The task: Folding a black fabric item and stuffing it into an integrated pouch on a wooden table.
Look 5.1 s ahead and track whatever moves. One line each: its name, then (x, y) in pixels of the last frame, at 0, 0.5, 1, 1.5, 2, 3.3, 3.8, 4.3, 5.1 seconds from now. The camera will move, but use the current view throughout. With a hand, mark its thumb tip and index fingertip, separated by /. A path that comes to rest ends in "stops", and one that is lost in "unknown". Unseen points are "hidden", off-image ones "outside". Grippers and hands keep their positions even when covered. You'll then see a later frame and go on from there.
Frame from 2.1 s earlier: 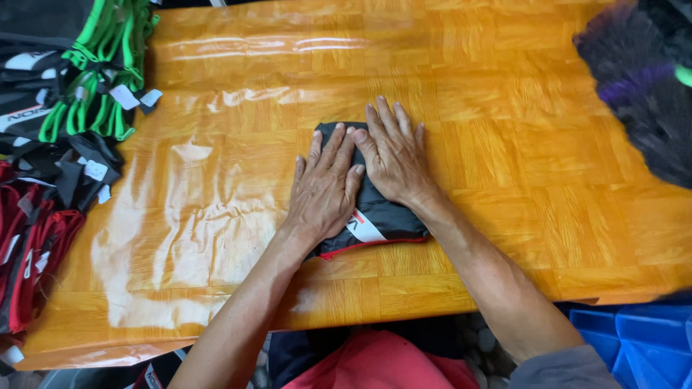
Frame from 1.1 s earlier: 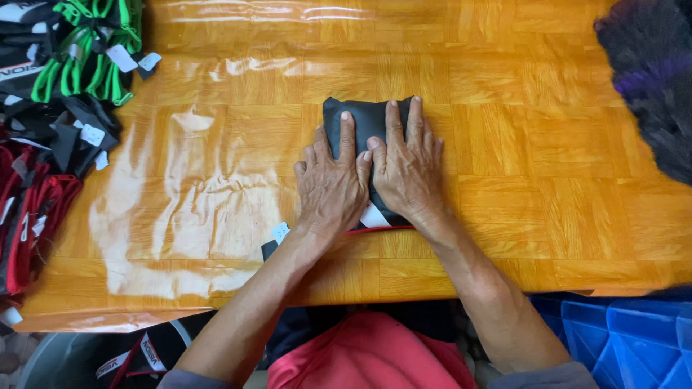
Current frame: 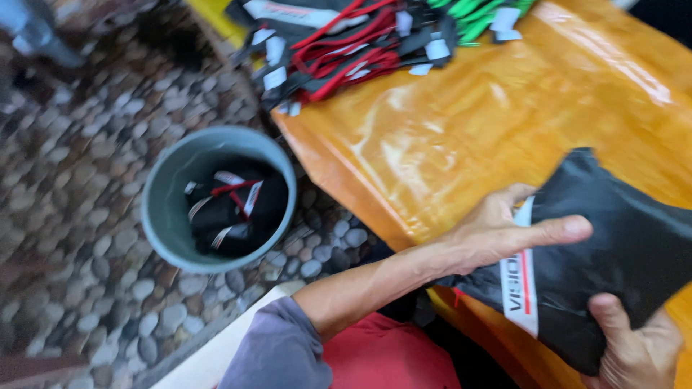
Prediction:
black stuffed VISION pouch with red trim: (595, 259) (276, 143) (208, 211) (222, 203) (185, 181) (182, 178) hidden hidden hidden
left hand: (581, 226)/(565, 215) (261, 177)/(262, 154) (206, 229)/(207, 226) (227, 214)/(228, 220) (195, 186)/(205, 198) (219, 188)/(235, 189) unknown
right hand: (598, 293)/(615, 266) (473, 250)/(489, 211) (237, 212)/(241, 207) (238, 201)/(246, 202) (196, 182)/(214, 162) (263, 236)/(271, 227) unknown

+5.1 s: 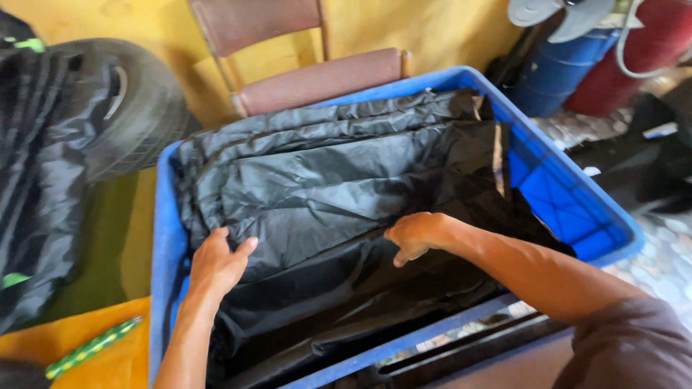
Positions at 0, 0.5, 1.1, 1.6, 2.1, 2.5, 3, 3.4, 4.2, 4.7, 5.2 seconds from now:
folded black rain garment with reflective strip: (351, 194) (351, 194) (369, 192) (346, 184) (346, 185) (345, 180) (258, 205) (236, 308) outside outside outside
left hand: (251, 238)/(226, 232) (266, 245)/(270, 233) (239, 230)/(225, 232) (186, 227)/(202, 244) (274, 236)/(241, 223) (263, 218)/(252, 208) (153, 286)/(137, 273) outside outside unknown
right hand: (396, 263)/(389, 237) (387, 229)/(385, 205) (303, 195)/(290, 168) (321, 159)/(324, 142) (311, 177)/(306, 127) (316, 299)/(316, 298) (313, 247)/(328, 237) (279, 227)/(292, 218) outside outside outside

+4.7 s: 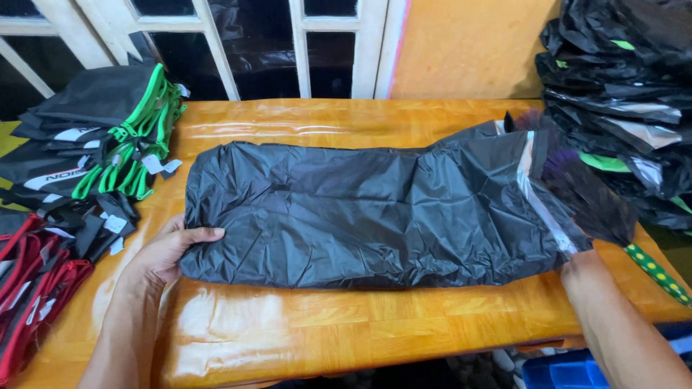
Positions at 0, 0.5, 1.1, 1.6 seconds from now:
folded black rain garment with reflective strip: (384, 216) (370, 223) (376, 217) (369, 273)
left hand: (226, 238)/(226, 221) (242, 199)/(233, 136) (215, 258)/(229, 259) outside
right hand: (493, 166)/(488, 164) (546, 127)/(550, 111) (480, 243)/(447, 217) outside/(468, 377)

